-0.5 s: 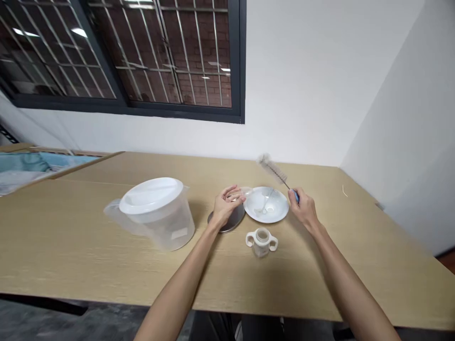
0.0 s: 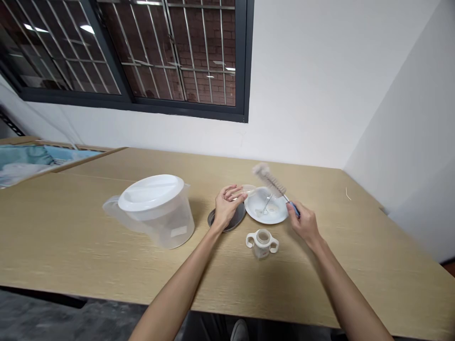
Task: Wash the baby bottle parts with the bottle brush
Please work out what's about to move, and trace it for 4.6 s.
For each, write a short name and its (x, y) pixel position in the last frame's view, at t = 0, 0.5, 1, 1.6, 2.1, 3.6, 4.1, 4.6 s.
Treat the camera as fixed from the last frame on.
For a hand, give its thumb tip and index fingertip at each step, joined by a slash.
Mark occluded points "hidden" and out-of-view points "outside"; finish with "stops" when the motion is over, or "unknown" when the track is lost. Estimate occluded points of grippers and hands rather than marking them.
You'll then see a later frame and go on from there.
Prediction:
bottle brush with blue handle: (277, 189) (275, 194) (280, 190) (282, 188) (277, 195) (347, 221) stops
clear plastic bottle cap: (246, 191) (244, 188) (245, 188) (243, 186) (239, 184) hidden (240, 186) (243, 187)
left hand: (245, 196)/(235, 187) (244, 195)/(233, 186) (246, 198)/(237, 187) (245, 194)/(239, 187) (236, 188)/(237, 187) unknown
right hand: (288, 206)/(287, 206) (287, 211)/(287, 209) (292, 206)/(288, 205) (293, 208)/(292, 204) (291, 210)/(289, 204) (354, 199)/(363, 210) (345, 201)/(357, 211) (348, 202)/(361, 213)

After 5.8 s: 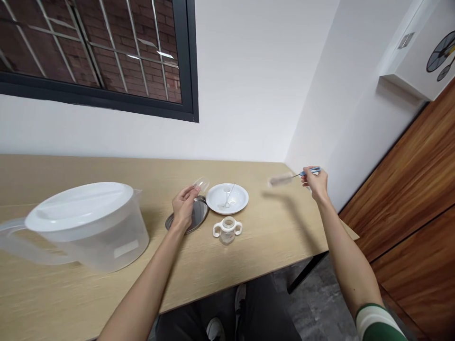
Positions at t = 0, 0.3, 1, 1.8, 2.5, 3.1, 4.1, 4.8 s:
bottle brush with blue handle: (290, 178) (273, 179) (229, 180) (231, 188) (239, 181) (234, 186) stops
left hand: (201, 187)/(196, 185) (201, 188)/(195, 185) (203, 191)/(197, 188) (207, 196)/(195, 188) (202, 191)/(195, 186) (198, 189)/(198, 187) (204, 192)/(194, 189) (211, 196)/(197, 183)

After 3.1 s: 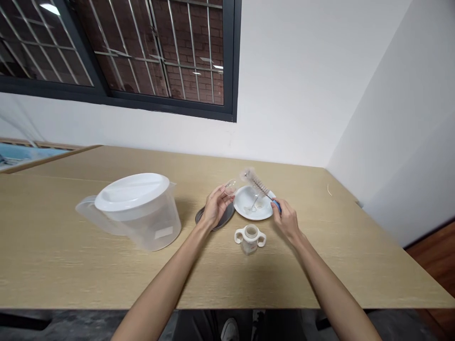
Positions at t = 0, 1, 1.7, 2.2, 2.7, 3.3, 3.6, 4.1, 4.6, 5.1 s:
left hand: (226, 188)/(227, 186) (231, 193)/(223, 187) (237, 198)/(227, 182) (238, 200)/(225, 182) (238, 198)/(226, 182) (238, 199)/(228, 185) (238, 198)/(228, 185) (234, 194)/(226, 180) (236, 195)/(230, 184) (232, 193)/(229, 183)

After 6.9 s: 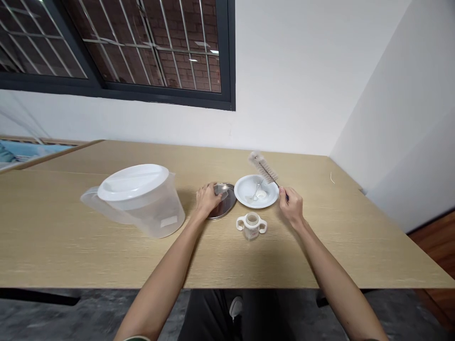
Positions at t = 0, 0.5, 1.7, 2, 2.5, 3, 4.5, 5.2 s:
bottle brush with blue handle: (269, 175) (286, 169) (294, 167) (293, 166) (291, 167) (269, 177) (267, 177) (263, 180)
clear silicone bottle nipple: (250, 195) (250, 195) (255, 195) (254, 195) (258, 187) (240, 184) (230, 180) (234, 180)
left hand: (221, 193)/(217, 184) (224, 188)/(219, 181) (249, 203)/(251, 196) (248, 203)/(251, 196) (252, 189)/(251, 183) (238, 185)/(234, 180) (228, 182)/(223, 174) (231, 182)/(228, 181)
right hand: (282, 190)/(280, 196) (294, 185)/(291, 188) (300, 182)/(297, 181) (299, 182)/(296, 182) (298, 183)/(295, 182) (282, 191)/(280, 187) (278, 193)/(278, 189) (273, 196)/(273, 191)

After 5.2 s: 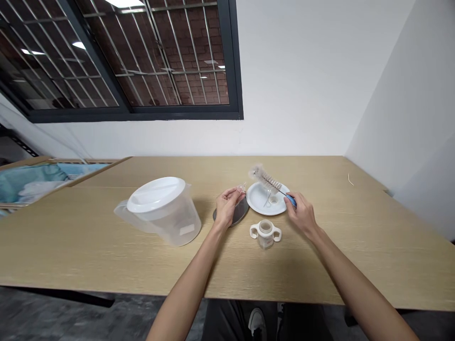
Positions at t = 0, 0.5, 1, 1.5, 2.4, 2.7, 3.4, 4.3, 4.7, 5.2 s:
bottle brush with blue handle: (274, 185) (271, 188) (269, 189) (271, 188) (272, 188) (269, 190) (274, 187) (277, 186) (267, 193) (265, 193)

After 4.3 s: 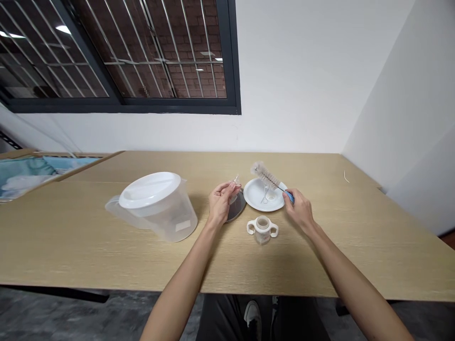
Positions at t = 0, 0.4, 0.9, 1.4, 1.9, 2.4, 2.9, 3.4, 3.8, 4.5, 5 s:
bottle brush with blue handle: (274, 183) (264, 189) (262, 189) (269, 183) (268, 185) (268, 184) (272, 182) (269, 184) (269, 184) (272, 182) (269, 185)
right hand: (285, 195)/(285, 193) (278, 200)/(278, 197) (277, 201)/(276, 198) (281, 198)/(280, 194) stops

